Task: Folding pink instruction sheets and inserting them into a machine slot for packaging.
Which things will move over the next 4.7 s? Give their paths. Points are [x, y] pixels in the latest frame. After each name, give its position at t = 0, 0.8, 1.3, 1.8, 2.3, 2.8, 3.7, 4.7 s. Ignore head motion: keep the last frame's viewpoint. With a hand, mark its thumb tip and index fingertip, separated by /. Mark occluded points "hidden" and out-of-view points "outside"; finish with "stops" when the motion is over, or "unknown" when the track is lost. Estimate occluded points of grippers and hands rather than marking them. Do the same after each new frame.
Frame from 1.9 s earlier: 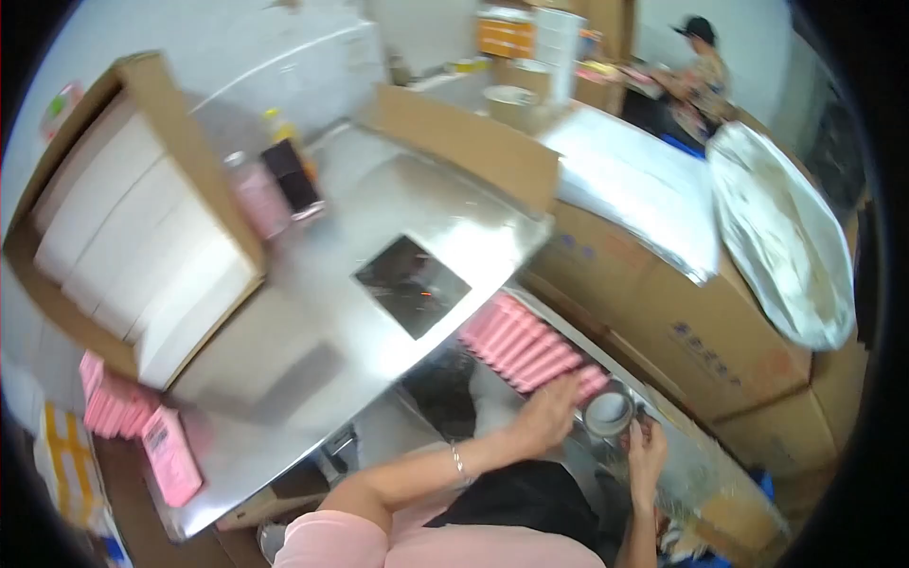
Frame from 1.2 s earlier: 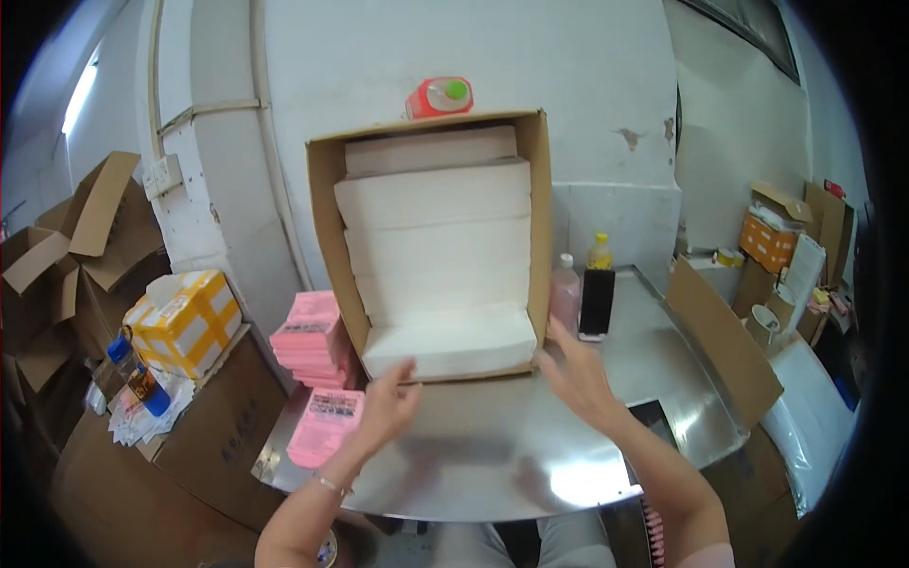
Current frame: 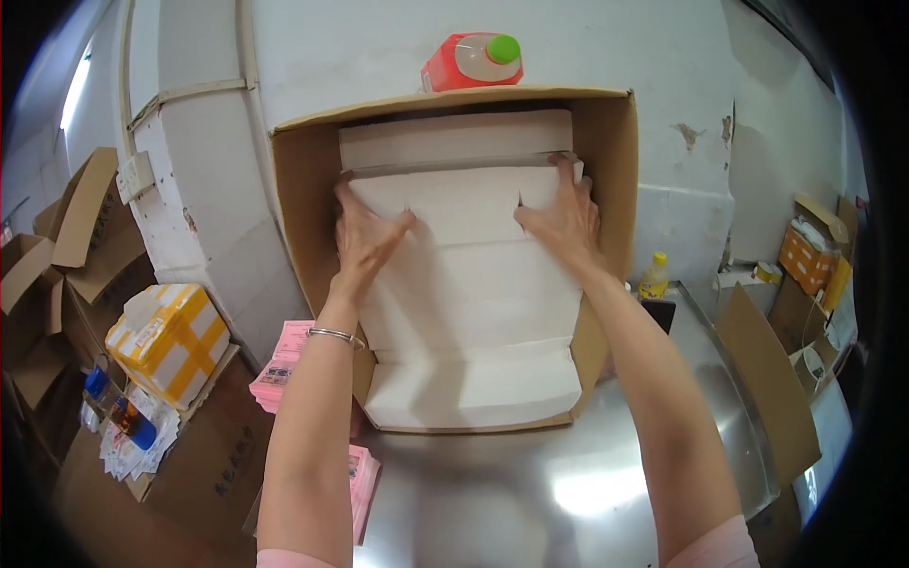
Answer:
white tissue stack: [462, 206] [636, 435] [657, 414] [644, 411] [627, 414] [638, 414] [624, 417] [736, 379]
white tissue stack: hidden hidden hidden [756, 398] [756, 407] [756, 407] [756, 407] [760, 460]
white tissue stack: hidden hidden hidden hidden [718, 389] [759, 433] stops
white tissue stack: hidden hidden hidden hidden hidden hidden [706, 396] [751, 405]
left hand: [411, 218]/[351, 177] [595, 473]/[544, 433] [657, 441]/[671, 405] [669, 453]/[702, 421] [645, 453]/[669, 419] [582, 414]/[563, 394] [616, 418]/[596, 409] [654, 501]/[661, 478]
right hand: [528, 212]/[555, 158] [677, 411]/[696, 379] [691, 444]/[708, 405] [726, 440]/[731, 411] [692, 428]/[703, 398] [639, 448]/[659, 393] [678, 429]/[691, 404] [780, 472]/[770, 458]

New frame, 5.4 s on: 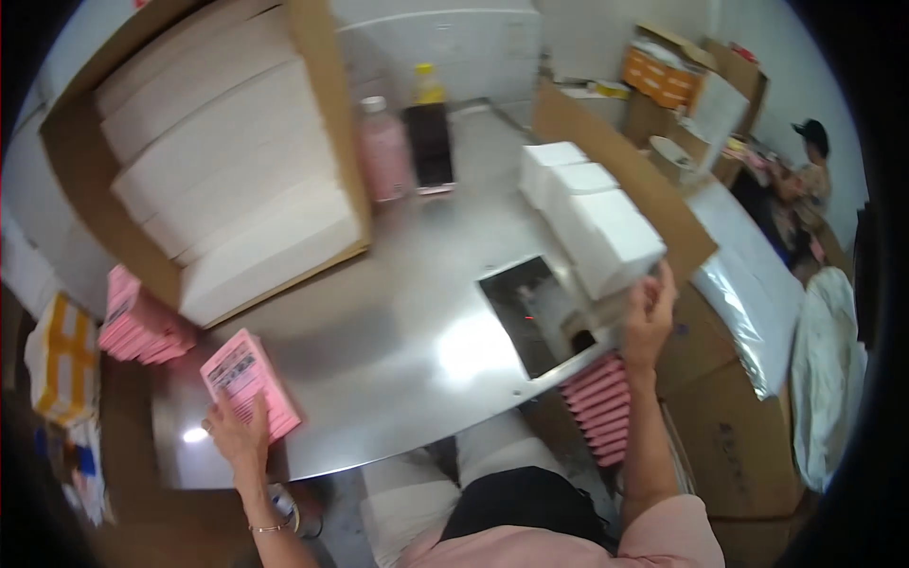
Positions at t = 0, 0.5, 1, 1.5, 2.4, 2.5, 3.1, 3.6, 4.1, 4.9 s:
white tissue stack: [622, 256] [636, 264] stops
stack of pink printed sleeves: [250, 388] [299, 363] [311, 362] stops
pink printed sleeve: hidden hidden [468, 366] [473, 343] [480, 359] [480, 360] [513, 325] [577, 322] hidden hidden
left hand: [260, 393]/[222, 383] [285, 377]/[279, 367] [473, 385]/[466, 377] [491, 390]/[471, 336] [482, 381]/[467, 362] [481, 383]/[469, 361] [492, 402]/[493, 346] [279, 375]/[276, 365] [488, 407]/[480, 353] [496, 390]/[463, 361]
right hand: [647, 287]/[664, 265] [637, 259]/[639, 259] [640, 263]/[643, 252] [474, 382]/[472, 364] [636, 263]/[637, 263] [641, 264]/[640, 256] [512, 332]/[511, 323] [627, 269]/[632, 265] [513, 390]/[508, 353] [626, 271]/[631, 273]

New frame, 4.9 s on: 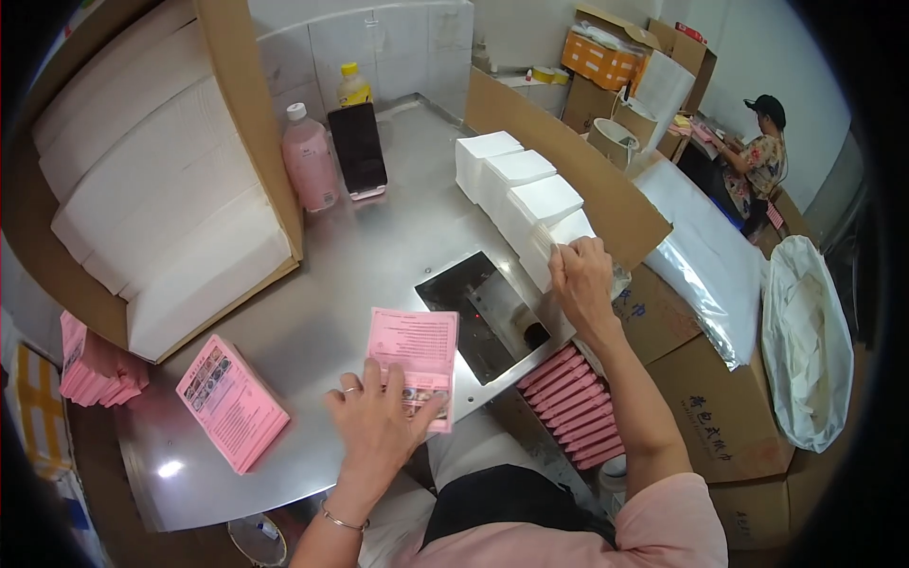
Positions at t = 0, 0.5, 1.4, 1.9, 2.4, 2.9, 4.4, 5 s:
pink printed sleeve: [411, 369] [424, 357] [508, 314] hidden hidden hidden hidden hidden
pink printed sleeve: hidden hidden [256, 385] [418, 356] [401, 369] [424, 362] hidden hidden
pink printed sleeve: hidden hidden hidden hidden hidden hidden [407, 361] [428, 379]
left hand: [432, 401]/[391, 376] [416, 409]/[400, 356] [270, 412]/[266, 400] [443, 405]/[407, 353] [418, 392]/[391, 365] [425, 410]/[416, 351] [435, 406]/[402, 358] [451, 415]/[408, 381]
right hand: [551, 256]/[557, 258] [445, 416]/[421, 401] [551, 262]/[551, 250] [417, 383]/[407, 364] [546, 264]/[550, 258] [437, 405]/[426, 384] [445, 377]/[436, 360] [537, 272]/[542, 268]

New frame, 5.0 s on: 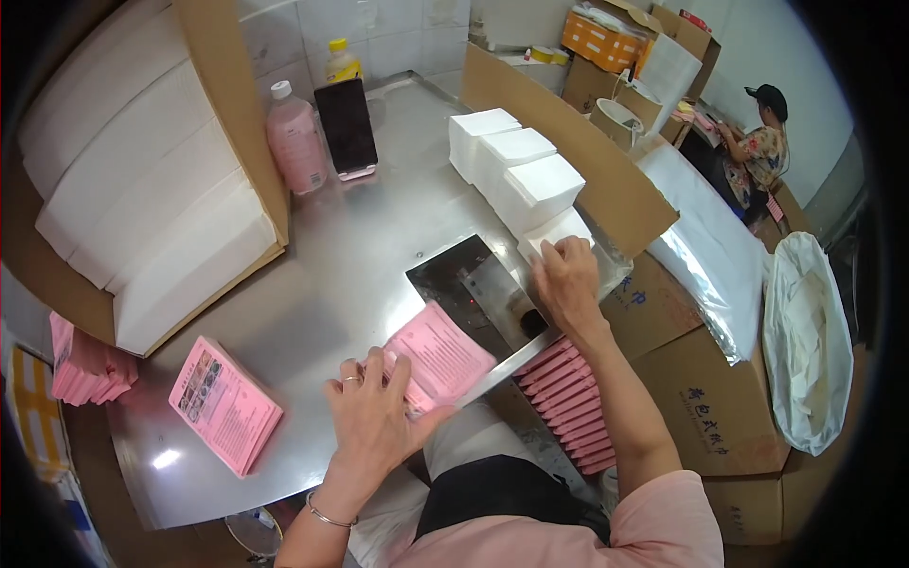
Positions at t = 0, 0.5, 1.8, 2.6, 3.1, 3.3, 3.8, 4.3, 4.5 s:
pink printed sleeve: hidden hidden [419, 366] [419, 365] [421, 355] [401, 356] [418, 361] [414, 321] [466, 320]
left hand: [448, 407]/[403, 371] [422, 407]/[405, 364] [422, 390]/[416, 383] [423, 387]/[417, 381] [431, 407]/[413, 352] [425, 389]/[398, 341] [426, 392]/[400, 364] [428, 400]/[403, 338] [355, 424]/[358, 402]
right hand: [539, 258]/[544, 253] [457, 397]/[436, 381] [547, 255]/[550, 242] [549, 254]/[549, 247] [429, 385]/[414, 360] [415, 375]/[406, 352] [554, 263]/[552, 242] [424, 334]/[420, 320] [483, 317]/[481, 311]

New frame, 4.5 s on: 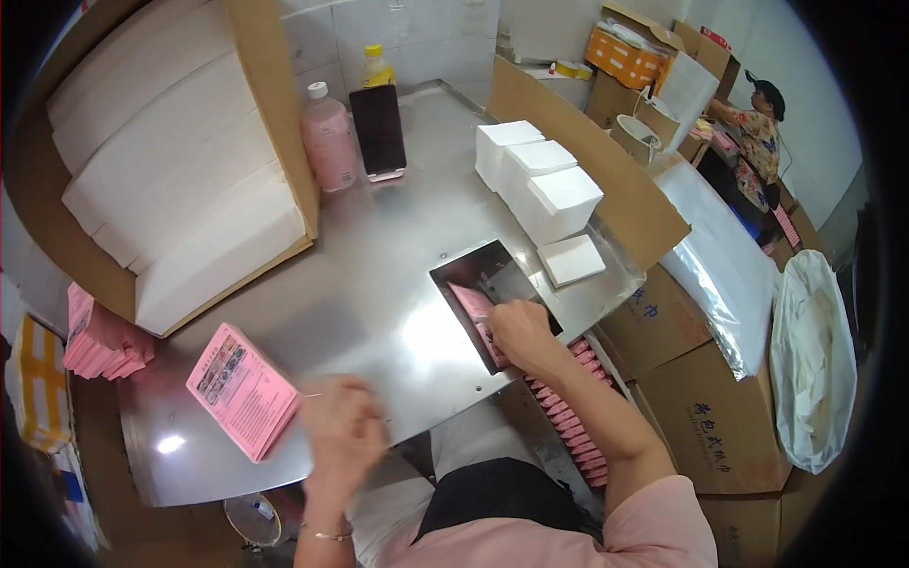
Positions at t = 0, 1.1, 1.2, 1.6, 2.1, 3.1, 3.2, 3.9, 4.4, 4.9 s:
white tissue stack: [571, 261] [571, 261] [571, 261] [602, 222] hidden hidden hidden hidden hidden hidden
white tissue stack: [561, 203] [561, 203] [561, 203] [561, 203] [552, 206] [554, 208] [554, 208] [546, 218] [565, 240] [568, 242]
pink printed sleeve: hidden [414, 362] [402, 356] [417, 353] [425, 353] [436, 347] [430, 338] [522, 307] hidden hidden
pink printed sleeve: hidden hidden hidden hidden hidden hidden hidden hidden [399, 368] [429, 353]
left hand: [367, 414]/[373, 392] [430, 387]/[401, 340] [422, 392]/[399, 353] [430, 384]/[399, 356] [439, 374]/[414, 354] [434, 402]/[413, 341] [448, 398]/[426, 333] [238, 410]/[230, 398] [394, 384]/[388, 368] [434, 408]/[409, 351]
right hand: [497, 319]/[495, 313] [444, 365]/[439, 346] [510, 306]/[520, 285] [601, 240]/[599, 237] [548, 209]/[552, 201] [446, 412]/[432, 393] [435, 359]/[431, 343] [538, 239]/[552, 207] [561, 244]/[562, 237] [447, 411]/[427, 389]

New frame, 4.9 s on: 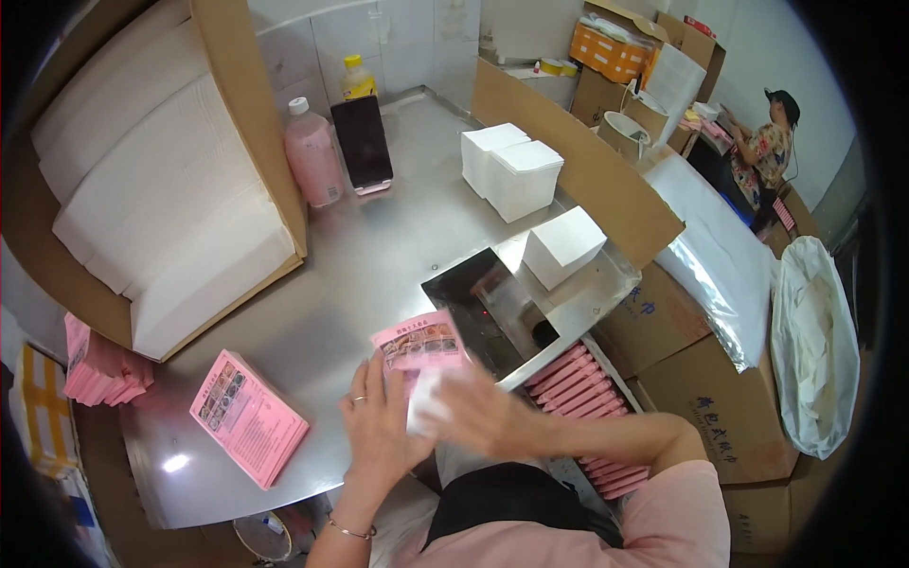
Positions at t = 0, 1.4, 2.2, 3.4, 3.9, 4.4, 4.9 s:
pink printed sleeve: [426, 366] [481, 313] [527, 338] hidden hidden hidden hidden
pink printed sleeve: hidden hidden [427, 370] [444, 378] [481, 311] [518, 311] hidden
pink printed sleeve: hidden hidden hidden hidden hidden [248, 391] [431, 358]
left hand: [434, 420]/[406, 366] [408, 426]/[399, 384] [431, 399]/[431, 385] [446, 415]/[425, 378] [401, 436]/[404, 400] [277, 422]/[270, 408] [451, 411]/[417, 357]
right hand: [447, 423]/[426, 402] [476, 329]/[475, 324] [559, 253]/[558, 236] [525, 296]/[519, 270] [476, 329]/[474, 319] [550, 257]/[551, 246] [440, 383]/[425, 358]

